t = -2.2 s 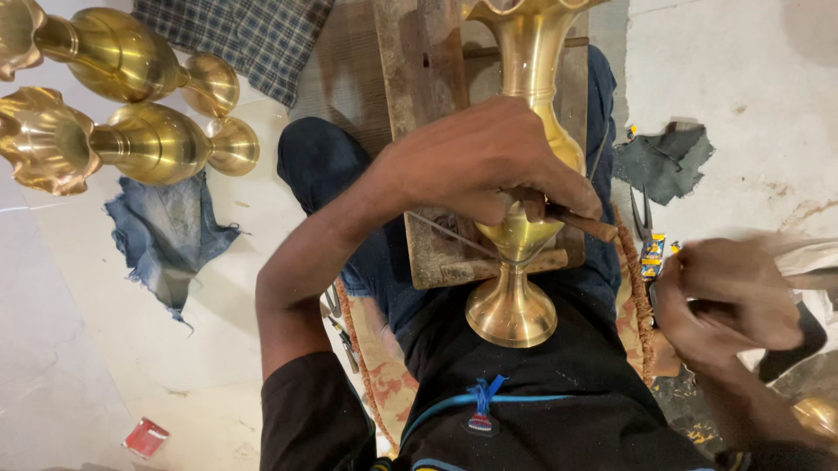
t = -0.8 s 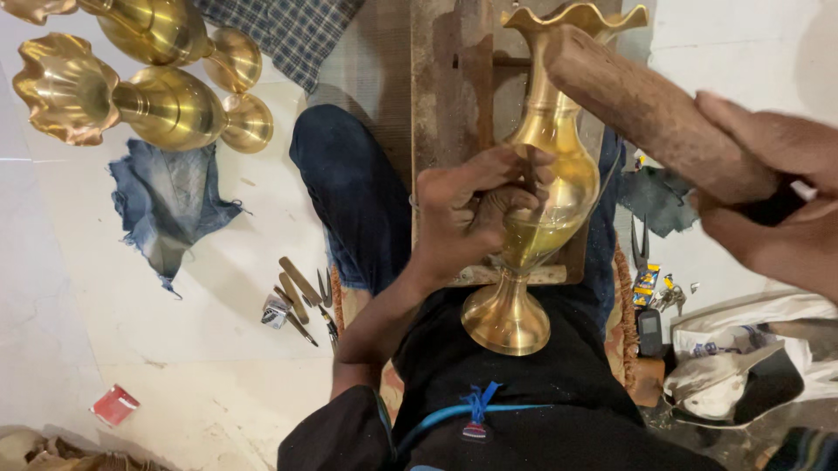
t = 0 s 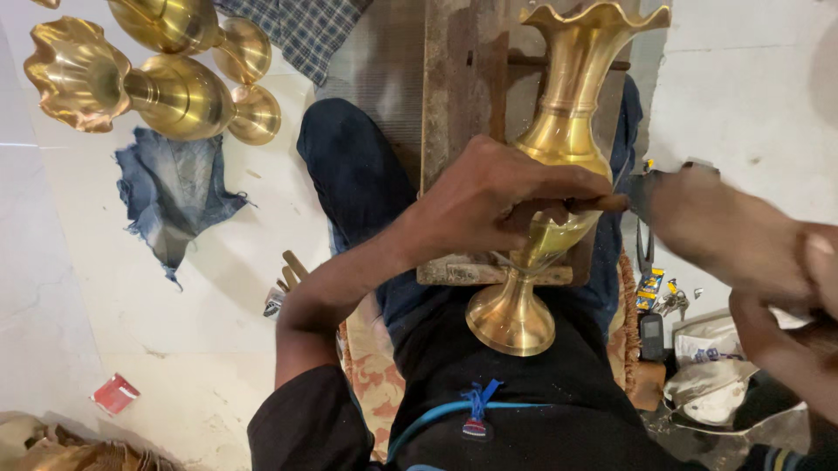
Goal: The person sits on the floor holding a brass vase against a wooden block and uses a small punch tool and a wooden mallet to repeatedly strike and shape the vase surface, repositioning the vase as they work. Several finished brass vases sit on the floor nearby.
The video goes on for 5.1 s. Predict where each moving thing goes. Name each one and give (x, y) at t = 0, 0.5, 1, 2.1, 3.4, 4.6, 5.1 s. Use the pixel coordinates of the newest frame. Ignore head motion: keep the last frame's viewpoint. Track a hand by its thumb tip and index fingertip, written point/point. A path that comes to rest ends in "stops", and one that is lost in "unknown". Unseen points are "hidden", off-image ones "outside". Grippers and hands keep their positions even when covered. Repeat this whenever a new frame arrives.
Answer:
brass vase with ruffled rim: (560, 160) (568, 165) (568, 167) (558, 185) (564, 164) (564, 166) (568, 178)
wooden mallet stick: (733, 238) (725, 308) (693, 318) (634, 141) (779, 304) (756, 181) (655, 143)
small metal punch tool: (592, 204) (603, 243) (594, 254) (543, 192) (608, 232) (561, 211) (542, 199)
left hand: (563, 222)/(605, 178) (562, 230)/(610, 231) (560, 249)/(599, 237) (518, 189)/(538, 169) (545, 227)/(612, 214) (541, 236)/(565, 184) (537, 209)/(538, 180)
right hand: (741, 298)/(746, 249) (696, 321)/(736, 305) (717, 344)/(717, 349) (741, 214)/(675, 129) (729, 322)/(765, 294) (725, 282)/(753, 254) (696, 223)/(718, 171)

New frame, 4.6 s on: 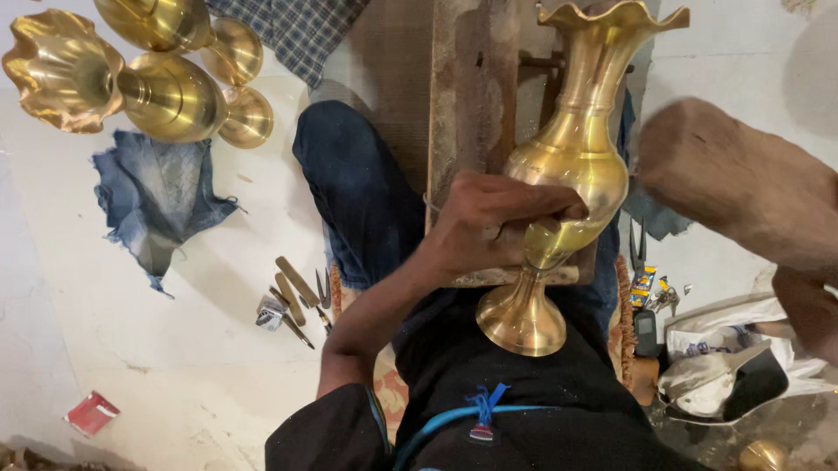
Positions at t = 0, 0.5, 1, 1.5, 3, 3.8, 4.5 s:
brass vase with ruffled rim: (568, 167) (573, 180) (567, 199) (566, 167) (569, 205) (564, 217) (563, 171)
wooden mallet stick: (746, 181) (653, 145) (663, 172) (738, 213) (656, 178) (650, 186) (785, 336)
small metal punch tool: (566, 212) (547, 200) (554, 208) (584, 214) (541, 215) (544, 221) (604, 257)
left hand: (545, 237)/(570, 186) (542, 211)/(544, 182) (543, 217)/(555, 196) (552, 237)/(577, 192) (536, 216)/(544, 207) (533, 230)/(538, 221) (563, 242)/(613, 243)
right hand: (719, 278)/(746, 251) (693, 222)/(716, 171) (699, 251)/(730, 203) (718, 305)/(760, 257) (706, 232)/(721, 204) (708, 253)/(728, 210) (720, 323)/(735, 284)

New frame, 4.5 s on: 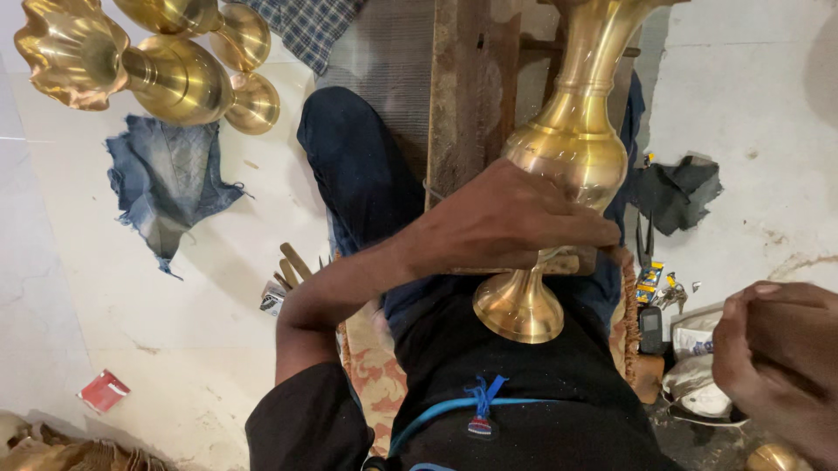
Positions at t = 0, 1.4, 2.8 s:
brass vase with ruffled rim: (566, 160) (545, 150) (539, 164)
wooden mallet stick: (792, 334) (542, 203) (640, 227)
small metal punch tool: (605, 249) hidden (541, 225)
left hand: (564, 233)/(614, 233) (496, 219)/(493, 229) (541, 245)/(554, 211)
right hand: (725, 320)/(741, 279) (684, 255)/(578, 181) (665, 277)/(683, 233)

